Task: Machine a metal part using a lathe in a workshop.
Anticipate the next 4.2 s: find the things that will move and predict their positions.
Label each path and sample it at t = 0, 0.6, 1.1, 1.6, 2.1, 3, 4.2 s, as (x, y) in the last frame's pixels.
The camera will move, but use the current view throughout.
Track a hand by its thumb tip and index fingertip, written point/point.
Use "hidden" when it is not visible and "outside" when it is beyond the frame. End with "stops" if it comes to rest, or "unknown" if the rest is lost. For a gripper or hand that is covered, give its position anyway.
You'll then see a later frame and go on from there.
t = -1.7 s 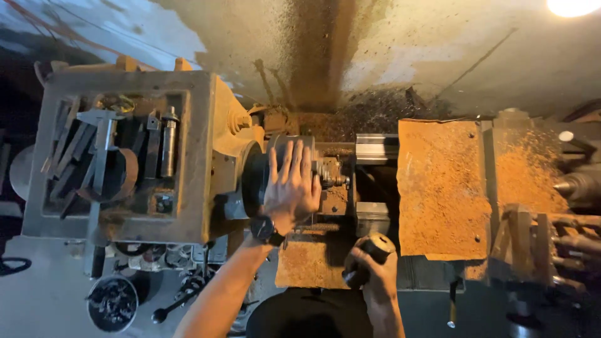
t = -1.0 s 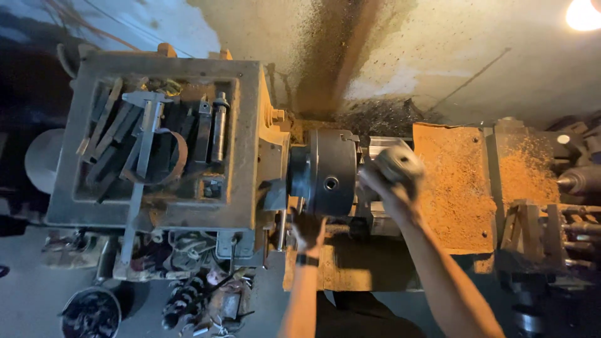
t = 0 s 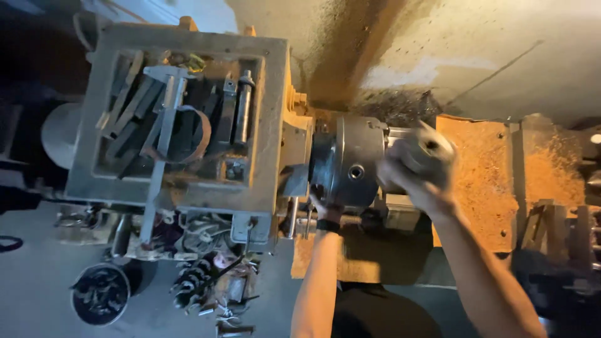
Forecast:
dark hollow metal cylinder: (423, 158) (404, 277) (417, 282) (418, 283) (421, 284) (420, 180) (423, 217)
small black switch lever: (248, 239) (245, 243) (248, 236) (258, 248) stops
left hand: (309, 185)/(324, 175) (259, 248)/(245, 251) (256, 241)/(243, 240) (303, 246)/(296, 232) (369, 255)/(363, 236) (386, 177)/(381, 152) (369, 203)/(365, 186)
right hand: (376, 164)/(387, 155) (396, 265)/(399, 261) (403, 269)/(406, 270) (404, 271)/(408, 271) (408, 270)/(412, 272) (410, 187)/(413, 168) (418, 206)/(418, 200)

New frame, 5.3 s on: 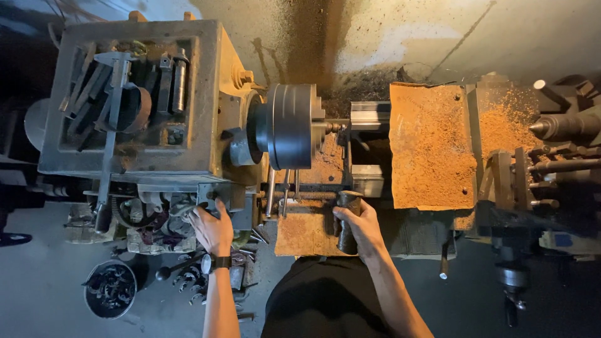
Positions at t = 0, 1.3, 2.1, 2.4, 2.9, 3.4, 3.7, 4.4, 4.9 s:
dark hollow metal cylinder: (348, 223) (337, 216) (339, 219) (349, 219) (386, 157) (371, 113) (366, 115) (353, 200) (356, 210)
left hand: (220, 201)/(204, 208) (335, 231)/(329, 219) (332, 229)/(339, 232) (341, 227)/(345, 235) (322, 161)/(315, 139) (314, 141)/(303, 112) (315, 141)/(303, 112) (237, 201)/(215, 196) (224, 201)/(216, 214)
right hand: (335, 209)/(339, 208) (335, 214)/(342, 202) (339, 214)/(322, 204) (346, 210)/(334, 210) (365, 157)/(374, 148) (352, 117)/(358, 107) (348, 120)/(353, 111) (350, 182)/(348, 187) (351, 193)/(349, 198)

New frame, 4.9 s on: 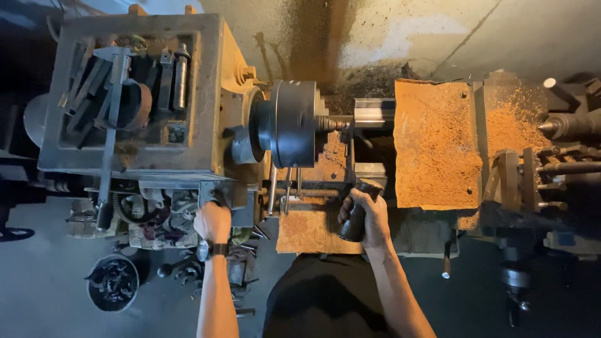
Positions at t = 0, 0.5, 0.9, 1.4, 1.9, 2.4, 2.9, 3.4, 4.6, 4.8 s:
dark hollow metal cylinder: (360, 210) (358, 213) (359, 215) (358, 215) (377, 174) (371, 117) (371, 116) (353, 205) (351, 220) (352, 221)
left hand: (226, 198)/(218, 212) (226, 210)/(213, 201) (280, 205)/(276, 191) (278, 205)/(274, 192) (324, 143)/(312, 114) (327, 134)/(323, 104) (331, 134)/(324, 104) (253, 183)/(236, 177) (256, 207)/(251, 195) (289, 209)/(287, 192)
right hand: (355, 193)/(353, 197) (355, 195)/(353, 199) (355, 195)/(353, 200) (352, 196)/(352, 201) (362, 168)/(370, 162) (353, 121)/(360, 107) (350, 124)/(358, 107) (350, 185)/(351, 185) (343, 200)/(345, 205) (344, 201)/(345, 205)

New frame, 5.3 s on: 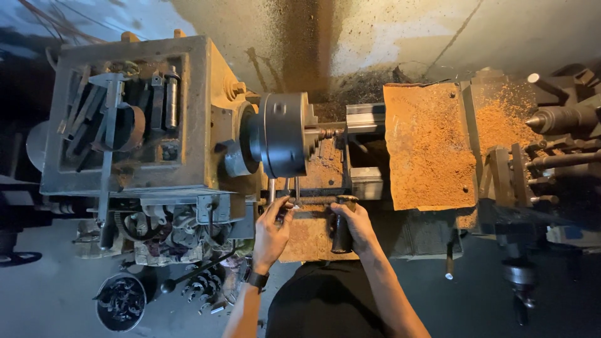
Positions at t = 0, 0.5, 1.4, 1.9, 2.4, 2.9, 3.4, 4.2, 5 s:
dark hollow metal cylinder: (343, 224) (342, 218) (293, 63) (283, 48) (341, 170) (329, 226) (333, 238) (337, 243) (335, 224)
left hand: (293, 213)/(289, 197) (315, 154)/(295, 123) (275, 169)/(279, 166) (284, 166)/(292, 167) (293, 182)/(306, 188) (218, 223)/(208, 225) (213, 211)/(215, 226) (225, 218)/(206, 215) (338, 242)/(328, 230)
right hand: (334, 205)/(334, 208) (330, 200)/(333, 203) (275, 75)/(294, 58) (269, 54)/(273, 42) (338, 157)/(339, 154) (323, 206)/(324, 208) (327, 216)/(329, 220) (330, 221)/(330, 224) (335, 211)/(338, 203)

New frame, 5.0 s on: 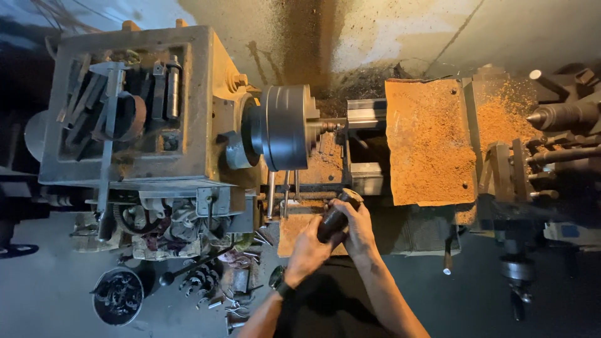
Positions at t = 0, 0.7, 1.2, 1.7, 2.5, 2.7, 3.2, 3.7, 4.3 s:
dark hollow metal cylinder: (337, 216) (333, 212) (335, 210) (377, 110) (346, 101) (352, 99) (345, 199) (335, 229) (335, 229)
left hand: (340, 234)/(329, 222) (336, 228)/(328, 219) (333, 227)/(327, 218) (338, 152)/(340, 149) (338, 137)/(339, 133) (338, 137)/(339, 133) (236, 211)/(221, 209) (223, 211)/(218, 221) (268, 221)/(267, 210)
right hand: (337, 203)/(340, 195) (335, 207)/(337, 195) (335, 203)/(339, 192) (355, 112)/(368, 104) (331, 107)/(337, 95) (332, 105)/(339, 94) (343, 171)/(341, 178) (327, 202)/(329, 209) (327, 206)/(329, 213)

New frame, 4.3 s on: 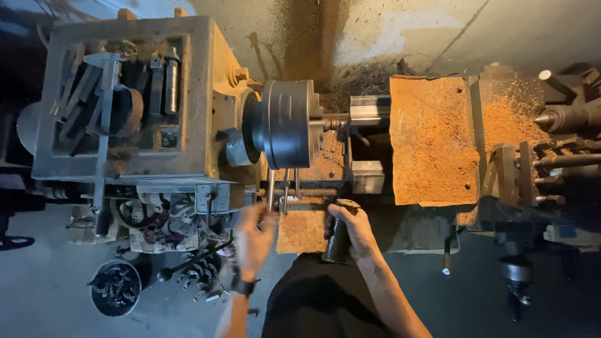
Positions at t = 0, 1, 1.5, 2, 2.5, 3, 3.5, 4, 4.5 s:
dark hollow metal cylinder: (339, 231) (334, 223) (347, 222) (337, 228) (339, 229) (338, 230) (337, 231) (339, 224) (369, 172)
small black switch lever: (209, 208) (209, 208) (209, 208) (221, 204) (208, 205) stops
left hand: (270, 220)/(269, 209) (331, 240)/(331, 256) (229, 201)/(216, 205) (224, 205)/(221, 216) (217, 214)/(206, 204) (277, 205)/(277, 194) (278, 204)/(277, 194) (327, 160)/(300, 122) (309, 117)/(302, 84)
right hand: (331, 207)/(333, 214) (334, 225)/(315, 212) (333, 224)/(336, 220) (325, 232)/(329, 228) (325, 233)/(328, 228) (325, 233)/(327, 228) (324, 233)/(327, 228) (326, 225)/(328, 222) (357, 176)/(359, 172)

